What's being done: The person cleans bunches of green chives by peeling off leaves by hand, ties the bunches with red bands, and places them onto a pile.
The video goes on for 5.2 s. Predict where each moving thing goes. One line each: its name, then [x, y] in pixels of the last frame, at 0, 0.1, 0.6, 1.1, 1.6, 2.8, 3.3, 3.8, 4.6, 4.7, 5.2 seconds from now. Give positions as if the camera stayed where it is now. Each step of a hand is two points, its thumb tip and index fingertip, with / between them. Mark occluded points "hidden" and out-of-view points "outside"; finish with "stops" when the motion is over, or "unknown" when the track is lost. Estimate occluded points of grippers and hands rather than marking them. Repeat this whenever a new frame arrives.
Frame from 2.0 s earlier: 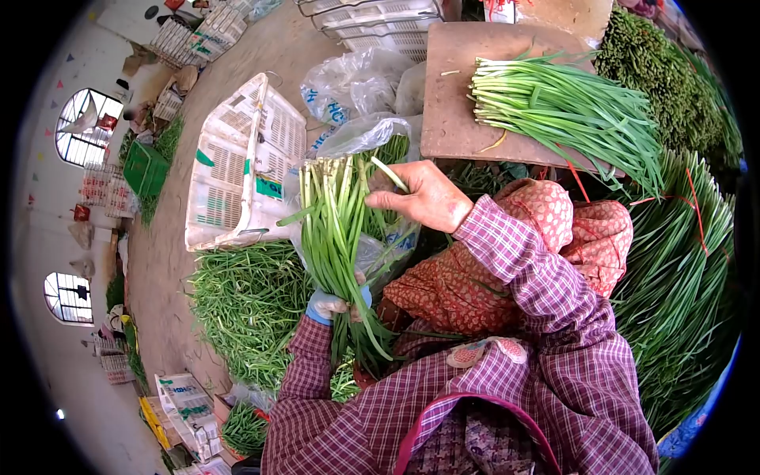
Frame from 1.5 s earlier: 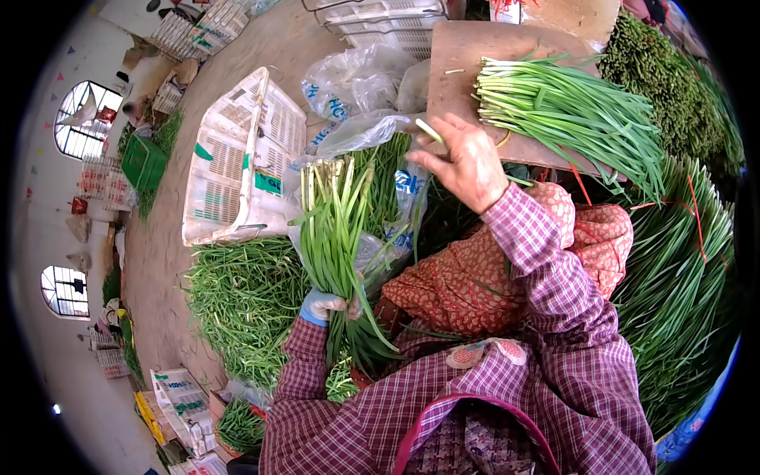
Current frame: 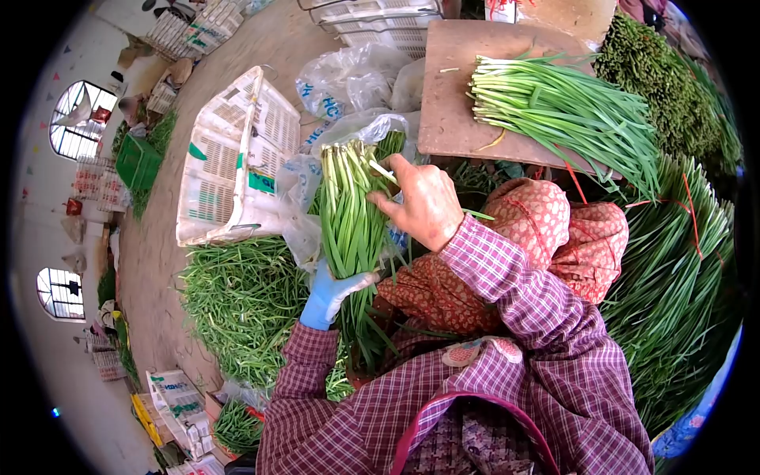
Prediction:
small bunch of green chives: [354, 232] [354, 231] [353, 238] [353, 237] [351, 241] [329, 245] [384, 237] [424, 209] [413, 220] [414, 221] [380, 204]
single chive stalk: [427, 195] [428, 195] [481, 162] [440, 180] [467, 168] [472, 139] hidden hidden hidden hidden hidden
left hand: [372, 275]/[363, 248] [372, 276]/[364, 248] [364, 284]/[358, 258] [367, 284]/[358, 256] [362, 285]/[354, 257] [344, 289]/[340, 266] [400, 283]/[394, 262] [346, 283]/[325, 224] [398, 179]/[391, 154] [396, 175]/[385, 151] [237, 175]/[244, 165]
right hand: [375, 198]/[392, 172] [381, 192]/[393, 174] [449, 128]/[456, 117] [402, 190]/[394, 178] [415, 166]/[420, 147] [457, 140]/[467, 130] [391, 179]/[370, 176] [403, 154]/[409, 127] [403, 155]/[392, 148] [403, 155]/[394, 146] [521, 102]/[515, 103]

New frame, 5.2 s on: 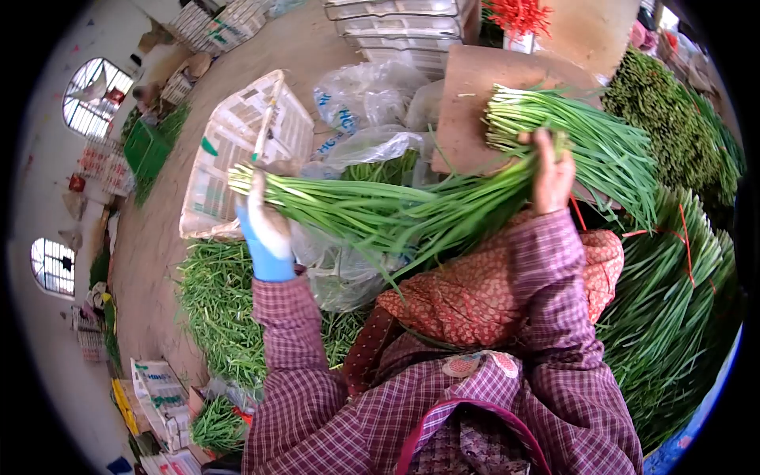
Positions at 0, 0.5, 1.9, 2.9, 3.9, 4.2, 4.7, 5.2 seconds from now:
small bunch of green chives: [398, 214] [381, 219] [406, 211] [421, 221] [395, 206] [377, 195] [372, 208] [401, 160]
left hand: [263, 171]/[268, 162] [325, 149]/[327, 140] [362, 140]/[375, 128] [416, 168]/[421, 158] [355, 134]/[370, 120] [359, 115]/[369, 108] [365, 126]/[362, 120] [357, 102]/[363, 97]
right hand: [533, 131]/[528, 132] [381, 147]/[391, 144] [382, 145]/[395, 127] [470, 87]/[481, 89] [441, 167]/[437, 161] [385, 209]/[407, 181] [463, 130]/[476, 122] [396, 204]/[422, 126]

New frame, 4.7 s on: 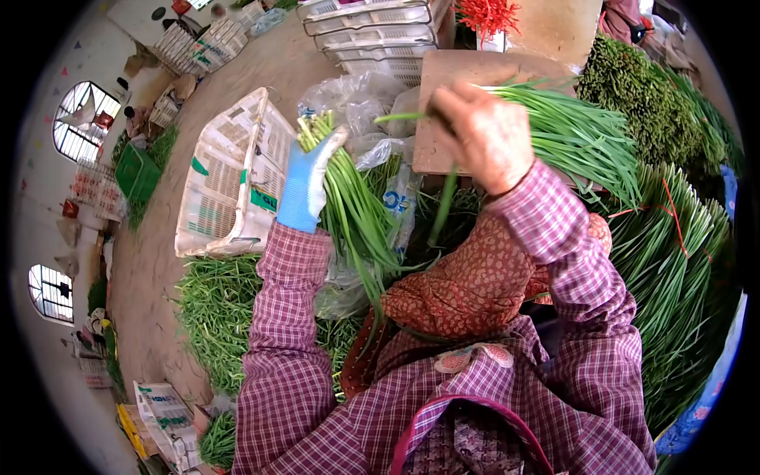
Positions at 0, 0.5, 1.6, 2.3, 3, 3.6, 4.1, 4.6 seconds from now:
small bunch of green chives: [354, 208] [376, 158] [401, 155] [397, 172] [463, 153] [392, 203] [391, 217] [381, 222]
left hand: [342, 131]/[340, 127] [330, 108]/[336, 104] [230, 158]/[255, 135] [309, 117]/[313, 125] [189, 226]/[194, 223] [311, 123]/[359, 95] [325, 132]/[341, 121] [321, 124]/[338, 116]
right hand: [429, 125]/[439, 116] [376, 202]/[393, 127] [383, 162]/[369, 150] [384, 198]/[370, 184] [457, 173]/[435, 156] [397, 231]/[356, 221] [411, 157]/[399, 144] [396, 88]/[407, 84]

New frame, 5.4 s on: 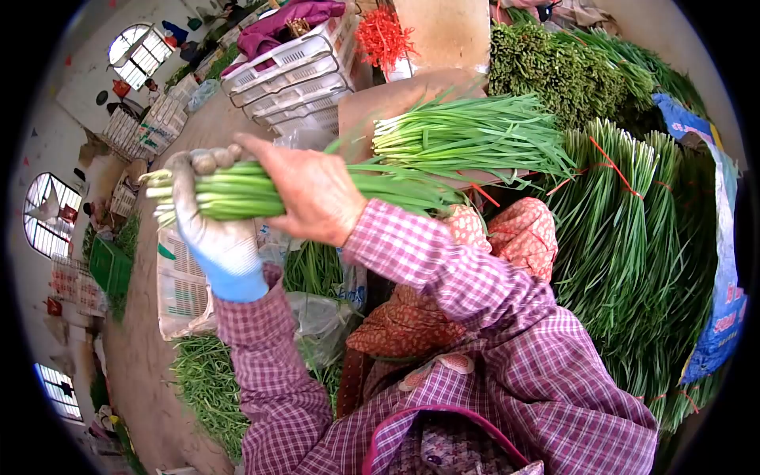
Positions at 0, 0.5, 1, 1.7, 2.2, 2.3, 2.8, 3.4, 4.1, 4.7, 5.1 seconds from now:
small bunch of green chives: [291, 190] [522, 68] [454, 108] [442, 127] hidden hidden hidden hidden hidden hidden hidden
red tie band: [483, 195] [483, 195] [483, 195] [483, 195] [483, 195] [483, 195] [483, 195] [462, 180] [445, 154] [429, 132] [429, 132]
left hand: [175, 167]/[193, 165] [267, 92]/[284, 88] [427, 95]/[415, 80] [336, 142]/[332, 148] [432, 162]/[413, 105] [426, 182]/[418, 113] [424, 160]/[417, 110] [424, 157]/[417, 110] [422, 156]/[418, 110] [399, 135]/[392, 119] [427, 180]/[418, 168]
right hand: [266, 218]/[251, 133] [492, 67]/[477, 39] [429, 124]/[416, 102] [426, 148]/[418, 113] [430, 152]/[421, 109] [429, 153]/[422, 108] [439, 136]/[436, 103] [479, 189]/[480, 187] [423, 168]/[428, 162] [425, 111]/[429, 108] [425, 110]/[428, 107]

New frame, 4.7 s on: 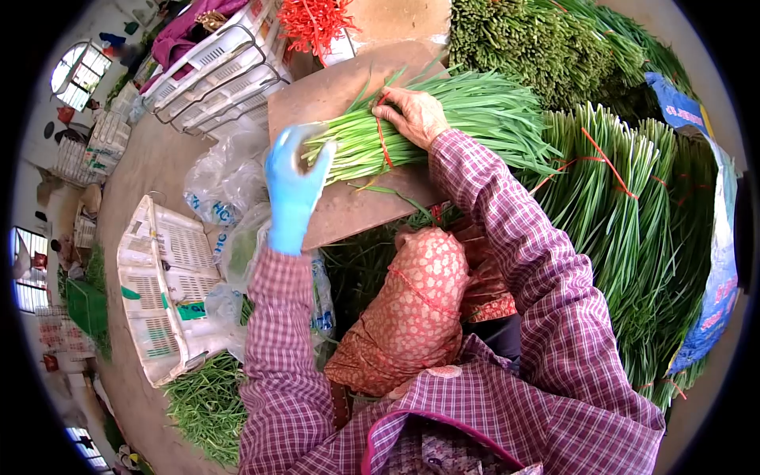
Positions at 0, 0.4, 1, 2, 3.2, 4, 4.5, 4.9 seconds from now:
large bunch of green chives: [422, 128] [421, 127] [421, 130] [446, 135] [432, 133] [437, 148] [455, 172] [453, 171]
red tie band: [382, 140] [383, 140] [385, 144] [399, 168] [390, 168] [396, 175] [404, 160] [405, 185]
left hand: [342, 154]/[330, 132] [384, 197]/[372, 183] [328, 242]/[326, 221] [377, 127]/[370, 124] [375, 109]/[350, 111] [388, 123]/[378, 122] [395, 150]/[385, 146] [390, 157]/[388, 152]
right hand: [375, 110]/[380, 104] [374, 109]/[378, 102] [378, 116]/[383, 109] [391, 151]/[398, 140] [386, 146]/[386, 135] [399, 180]/[404, 171] [404, 185]/[414, 174] [401, 179]/[413, 174]

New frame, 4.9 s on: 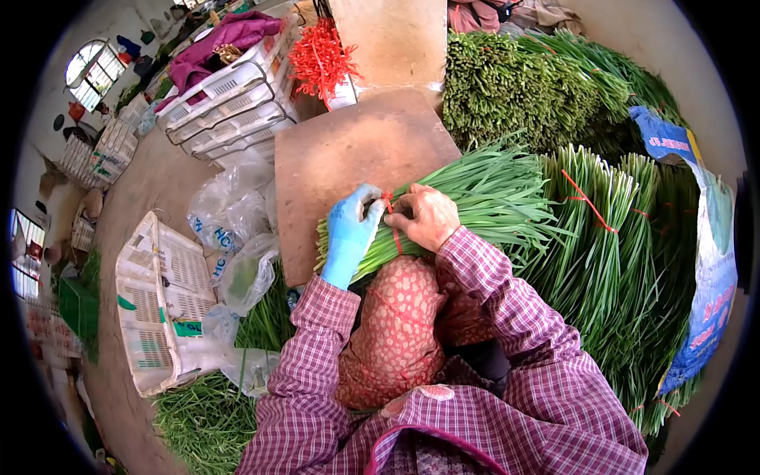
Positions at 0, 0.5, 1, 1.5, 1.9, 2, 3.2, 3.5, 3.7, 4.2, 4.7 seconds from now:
large bunch of green chives: [437, 214] [435, 211] [437, 208] [449, 208] [446, 189] [440, 189] [399, 279] [372, 308] [336, 226] [321, 107] [343, 106]
red tie band: [393, 226] [394, 228] [389, 214] hidden hidden hidden [375, 243] [344, 292] [344, 260] [350, 199] hidden
left hand: [381, 200]/[380, 196] [382, 209]/[381, 205] [399, 248]/[385, 217] [394, 243]/[383, 210] [392, 249]/[366, 196] [384, 238]/[365, 197] [313, 234]/[370, 205] [286, 305]/[364, 277] [271, 249]/[333, 206] [335, 191]/[327, 155] [360, 189]/[351, 159]
right hand: [390, 220]/[401, 216] [390, 221]/[399, 216] [389, 228]/[408, 217] [385, 225]/[390, 215] [371, 193]/[379, 186] [365, 203]/[371, 196] [377, 172]/[368, 170] [341, 232]/[343, 236] [372, 215]/[371, 219] [381, 135]/[379, 134] [396, 155]/[394, 149]

